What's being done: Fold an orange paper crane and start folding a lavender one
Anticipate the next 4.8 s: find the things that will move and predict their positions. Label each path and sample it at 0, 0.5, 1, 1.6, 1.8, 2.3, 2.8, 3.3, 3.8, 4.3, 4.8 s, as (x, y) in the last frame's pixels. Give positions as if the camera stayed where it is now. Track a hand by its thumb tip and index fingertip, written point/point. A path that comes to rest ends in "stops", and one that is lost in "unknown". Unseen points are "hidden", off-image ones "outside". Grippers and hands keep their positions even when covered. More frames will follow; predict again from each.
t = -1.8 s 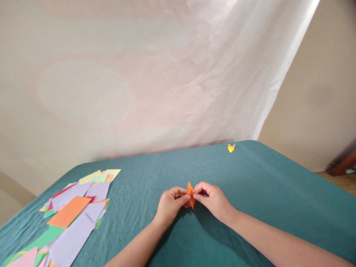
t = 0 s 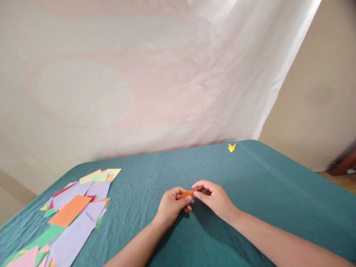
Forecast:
right hand: (195, 193)/(193, 190) (196, 193)/(194, 194) (193, 199)/(197, 199) (192, 197)/(196, 200) (191, 199)/(194, 202) (192, 195)/(194, 199) (194, 193)/(193, 194) (196, 193)/(193, 192) (193, 195)/(193, 196) (190, 202)/(195, 207) (190, 201)/(198, 207)

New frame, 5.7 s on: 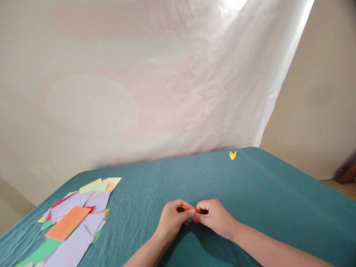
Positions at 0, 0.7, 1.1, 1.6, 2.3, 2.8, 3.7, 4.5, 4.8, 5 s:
left hand: (197, 211)/(194, 213) (187, 204)/(187, 204) (191, 208)/(192, 213) (192, 207)/(191, 212) (190, 207)/(190, 210) (190, 201)/(189, 204) (190, 207)/(194, 212) (190, 202)/(192, 209) (190, 202)/(193, 207) (194, 207)/(195, 207)
right hand: (193, 216)/(199, 224) (195, 204)/(197, 210) (194, 208)/(196, 214) (192, 208)/(194, 211) (197, 202)/(198, 209) (194, 210)/(194, 210) (195, 205)/(193, 206) (195, 204)/(196, 207) (195, 204)/(197, 207) (196, 205)/(199, 203)

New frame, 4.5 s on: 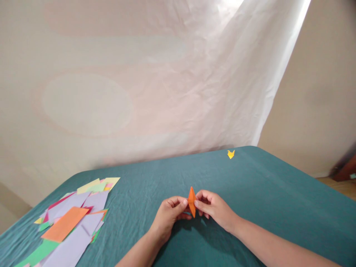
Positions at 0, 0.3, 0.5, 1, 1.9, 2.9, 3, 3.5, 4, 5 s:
left hand: (188, 200)/(191, 207) (189, 200)/(192, 205) (192, 205)/(194, 205) (188, 201)/(191, 202) (188, 205)/(192, 207) (189, 207)/(194, 209) (189, 208)/(195, 209) (189, 208)/(195, 210) (191, 206)/(190, 207) (194, 206)/(195, 200)

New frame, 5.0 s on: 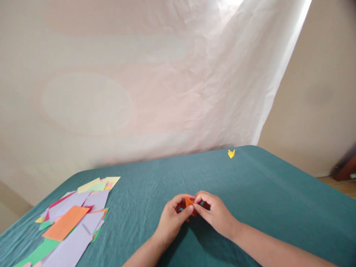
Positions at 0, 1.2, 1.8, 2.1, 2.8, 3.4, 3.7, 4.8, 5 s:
orange origami paper crane: (190, 205) (192, 208) (191, 207) (191, 207) (192, 203) (191, 203) (192, 212) (193, 217) (193, 217)
left hand: (194, 206)/(195, 199) (191, 206)/(190, 207) (192, 205)/(190, 202) (193, 206)/(191, 204) (191, 204)/(192, 207) (190, 204)/(191, 210) (191, 206)/(191, 211) (193, 212)/(193, 219) (193, 211)/(193, 218)

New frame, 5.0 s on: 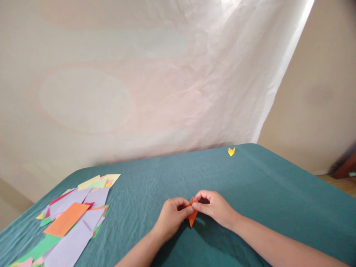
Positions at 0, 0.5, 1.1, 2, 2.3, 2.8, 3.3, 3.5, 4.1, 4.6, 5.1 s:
orange origami paper crane: (192, 214) (194, 214) (194, 215) (191, 213) (191, 213) (191, 211) (191, 212) (191, 210) (191, 208) (190, 205) (194, 198)
left hand: (193, 207)/(193, 214) (195, 211)/(193, 216) (194, 211)/(195, 216) (194, 207)/(193, 213) (193, 207)/(192, 213) (192, 204)/(191, 211) (190, 205)/(190, 212) (190, 205)/(189, 212) (190, 202)/(190, 211) (189, 200)/(190, 208) (192, 205)/(197, 199)

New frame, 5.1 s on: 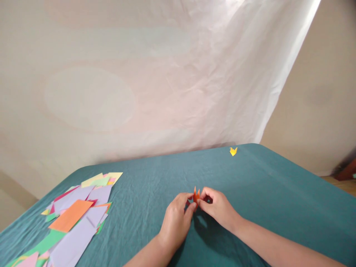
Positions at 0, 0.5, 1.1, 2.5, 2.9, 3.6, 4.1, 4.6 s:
orange origami paper crane: (196, 197) (193, 200) (193, 203) (192, 210) (192, 210) (193, 208) stops
left hand: (194, 204)/(199, 198) (192, 198)/(194, 203) (192, 199)/(192, 204) (196, 205)/(194, 210) (196, 204)/(194, 210) stops
right hand: (198, 200)/(201, 204) (196, 201)/(195, 199) (196, 200)/(199, 205) (198, 204)/(198, 206) (197, 203)/(198, 206) (197, 205)/(197, 209) (195, 205)/(198, 210) (196, 204)/(200, 209)

